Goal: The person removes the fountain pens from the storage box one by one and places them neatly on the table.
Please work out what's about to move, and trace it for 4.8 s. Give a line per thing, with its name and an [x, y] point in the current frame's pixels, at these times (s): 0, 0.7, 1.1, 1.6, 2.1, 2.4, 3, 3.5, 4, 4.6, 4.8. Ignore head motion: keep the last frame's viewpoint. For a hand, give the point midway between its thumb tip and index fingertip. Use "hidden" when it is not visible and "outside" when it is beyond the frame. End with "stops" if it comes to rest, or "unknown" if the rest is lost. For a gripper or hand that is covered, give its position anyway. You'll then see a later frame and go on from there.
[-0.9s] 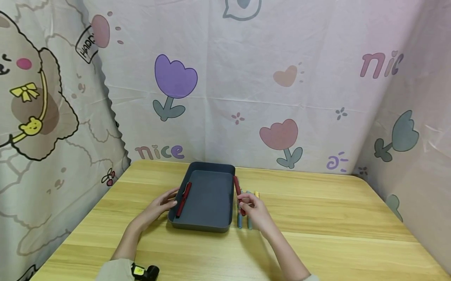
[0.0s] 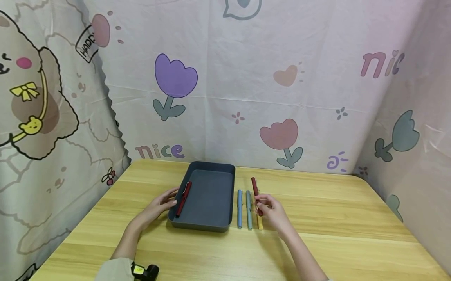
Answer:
red fountain pen: [257, 197] [266, 201] [268, 204] [269, 207] stops
right hand: [253, 203] [262, 207] [264, 211] [265, 213] [264, 214] [263, 215] stops

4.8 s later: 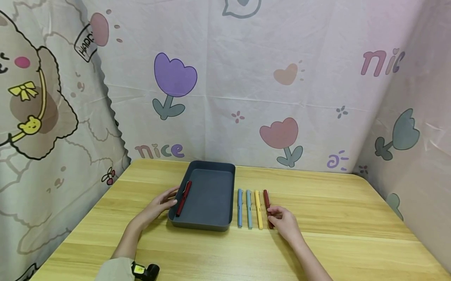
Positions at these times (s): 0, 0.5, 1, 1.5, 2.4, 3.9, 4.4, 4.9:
right hand: [264, 217] [265, 216] [265, 213] [255, 209] [223, 204] [181, 204] [176, 205] [174, 205]

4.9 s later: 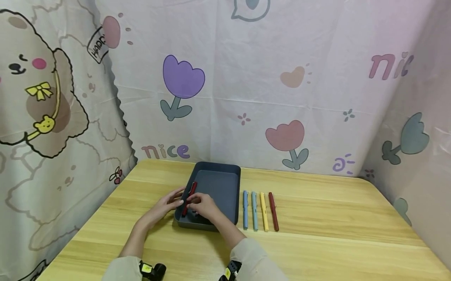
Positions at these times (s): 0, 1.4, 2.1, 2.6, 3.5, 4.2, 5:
red fountain pen: [190, 200] [191, 201] [193, 200] [194, 200] [197, 198] [200, 193] [210, 193]
right hand: [181, 205] [180, 211] [185, 207] [185, 206] [186, 204] [191, 201] [201, 201]

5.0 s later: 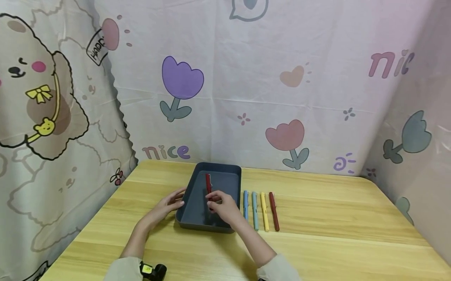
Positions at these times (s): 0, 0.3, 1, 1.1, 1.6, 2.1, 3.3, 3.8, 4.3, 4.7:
red fountain pen: [210, 194] [215, 194] [230, 195] [231, 196] [241, 196] [251, 195] [271, 196] [277, 200] [281, 203] [283, 206]
right hand: [201, 202] [207, 202] [222, 204] [224, 204] [235, 206] [245, 205] [264, 206] [272, 209] [277, 212] [279, 216]

